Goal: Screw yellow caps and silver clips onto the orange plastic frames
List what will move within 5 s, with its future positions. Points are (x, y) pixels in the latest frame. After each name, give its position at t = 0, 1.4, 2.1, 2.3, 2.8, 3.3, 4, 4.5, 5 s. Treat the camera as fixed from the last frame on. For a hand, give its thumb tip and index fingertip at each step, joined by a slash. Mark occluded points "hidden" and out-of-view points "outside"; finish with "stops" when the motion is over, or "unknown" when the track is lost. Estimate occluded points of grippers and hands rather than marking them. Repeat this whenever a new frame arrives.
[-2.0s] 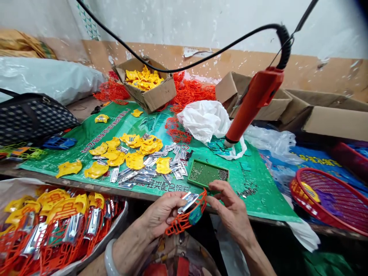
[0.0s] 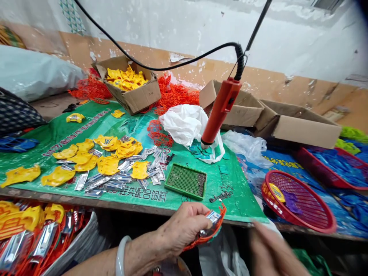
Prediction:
red electric screwdriver: (221, 110) (188, 131) (191, 134) (191, 134) (190, 135) (205, 123) (201, 160) (202, 163) (213, 172)
orange plastic frame: (208, 230) (149, 201) (154, 199) (154, 199) (158, 209) (160, 214) (156, 228) stops
silver clip: (211, 220) (149, 195) (153, 194) (154, 194) (159, 201) (159, 209) (160, 216) (160, 218) (158, 220)
left hand: (210, 230)/(214, 231) (154, 198)/(159, 196) (156, 197)/(161, 197) (156, 196)/(161, 197) (160, 207)/(164, 209) (161, 216)/(167, 216) (164, 224)/(169, 224) (165, 222)/(168, 227) (165, 223)/(167, 229)
right hand: (241, 239)/(238, 221) (172, 142)/(177, 138) (173, 146)/(177, 147) (173, 146)/(177, 148) (172, 148)/(175, 148) (181, 149)/(185, 138) (173, 189)/(183, 152) (165, 198)/(179, 154) (162, 204)/(168, 181)

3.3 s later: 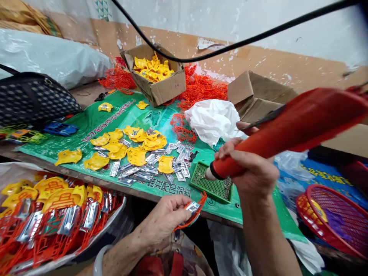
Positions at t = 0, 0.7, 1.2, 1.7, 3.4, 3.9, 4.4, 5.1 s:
red electric screwdriver: (287, 130) (317, 181) (317, 183) (314, 192) (317, 202) (324, 209) (335, 222) (329, 222)
orange plastic frame: (193, 212) (192, 227) (192, 227) (191, 228) hidden hidden (194, 259) (193, 255)
silver clip: (192, 208) (195, 216) (194, 217) (192, 219) hidden hidden (197, 239) (193, 235)
left hand: (196, 216)/(200, 216) (201, 225)/(204, 225) (202, 223)/(201, 227) (202, 225)/(200, 229) unknown
right hand: (231, 153)/(236, 141) (246, 208)/(254, 163) (232, 214)/(244, 164) (220, 216)/(224, 190) (211, 230)/(220, 236) (216, 238)/(225, 233) (238, 249)/(241, 194) (243, 250)/(245, 190)

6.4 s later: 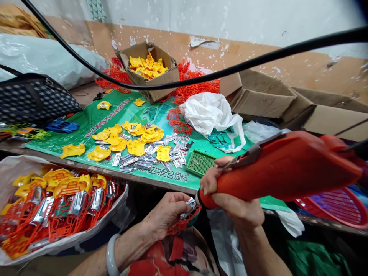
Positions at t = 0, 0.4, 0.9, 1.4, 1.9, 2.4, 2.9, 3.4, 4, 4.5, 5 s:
red electric screwdriver: (276, 170) hidden (236, 122) (223, 120) (221, 120) (219, 120) (244, 107) (232, 106) (224, 108) (224, 111) hidden
orange plastic frame: (185, 220) (183, 219) (172, 182) (181, 176) stops
silver clip: (189, 208) (188, 204) (168, 173) (178, 173) (179, 172) (181, 171) stops
left hand: (195, 211)/(197, 210) (194, 206)/(195, 207) (174, 171)/(171, 175) (183, 172)/(179, 174) (183, 173)/(182, 174) (182, 174)/(181, 173) (182, 174)/(183, 174) stops
right hand: (212, 195)/(218, 164) (220, 189)/(225, 156) (211, 135)/(215, 132) (202, 134)/(204, 134) (200, 134)/(203, 134) (197, 135)/(200, 136) (214, 130)/(216, 122) (198, 151)/(202, 155) (191, 155)/(195, 157) (189, 157)/(192, 151) unknown

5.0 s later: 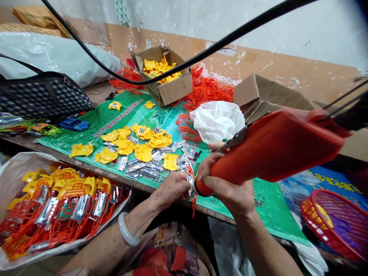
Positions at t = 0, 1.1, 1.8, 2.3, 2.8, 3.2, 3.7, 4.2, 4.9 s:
red electric screwdriver: hidden (292, 125) (277, 103) stops
orange plastic frame: (193, 192) (187, 203) (168, 197) (147, 202) (146, 197) (151, 194) (181, 191) (194, 177) (208, 194)
silver clip: (190, 184) (186, 188) hidden hidden hidden hidden hidden hidden (203, 179)
silver clip: hidden hidden hidden hidden hidden (167, 148) (189, 185) (196, 191) (210, 217)
left hand: (193, 186)/(193, 190) (190, 183)/(192, 184) (164, 195)/(169, 180) (143, 195)/(150, 188) (144, 191)/(150, 183) (151, 184)/(155, 180) (185, 189)/(188, 180) (190, 192)/(198, 187) (195, 217)/(213, 214)

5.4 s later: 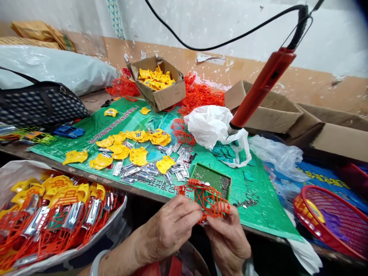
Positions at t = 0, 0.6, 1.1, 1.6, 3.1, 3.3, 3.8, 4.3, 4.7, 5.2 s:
red electric screwdriver: (262, 88) (262, 88) (262, 88) (262, 88) (262, 88) (262, 88) (262, 88) (257, 98) (228, 129) (225, 133)
orange plastic frame: (205, 199) (204, 199) (202, 191) (204, 192) (199, 200) (200, 204) (192, 202) (183, 200) (179, 196) (181, 196)
silver clip: (199, 183) (198, 184) (205, 177) (208, 179) (196, 185) hidden hidden hidden hidden hidden
silver clip: (204, 221) (204, 221) hidden hidden hidden (199, 220) (192, 206) (186, 192) (182, 187) (184, 186)
left hand: (191, 221)/(208, 218) (194, 222)/(205, 223) (181, 204)/(187, 200) (185, 202)/(195, 200) (188, 214)/(194, 218) (192, 223)/(200, 227) unknown
right hand: (210, 221)/(213, 210) (206, 221)/(208, 215) (206, 211)/(204, 203) (203, 211)/(205, 203) (202, 217)/(197, 212) (202, 221)/(197, 221) (227, 191)/(225, 181) (232, 115)/(238, 106) (205, 140)/(209, 132) (203, 143)/(205, 142)

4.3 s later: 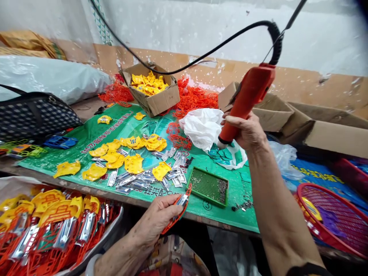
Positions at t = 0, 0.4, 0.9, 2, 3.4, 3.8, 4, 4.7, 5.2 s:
red electric screwdriver: (246, 103) (218, 134) (216, 138) (228, 134) (237, 158) (235, 139) (222, 141) (216, 141) (218, 142)
orange plastic frame: (179, 209) (176, 206) (177, 205) (177, 206) (178, 212) (173, 207) (174, 205) (175, 201) (180, 195)
silver clip: (182, 201) (178, 195) (180, 195) (179, 194) (181, 200) (175, 191) (175, 188) (175, 186) (178, 187)
left hand: (191, 208)/(196, 209) (186, 200)/(188, 205) (187, 200)/(189, 206) (187, 200)/(190, 201) (191, 204)/(196, 200) (183, 193)/(184, 195) (182, 190)/(181, 193) stops
right hand: (224, 120)/(230, 110) (199, 145)/(203, 136) (198, 148)/(200, 147) (207, 147)/(211, 139) (196, 179)/(208, 152) (206, 152)/(210, 153) (200, 152)/(203, 152) stops

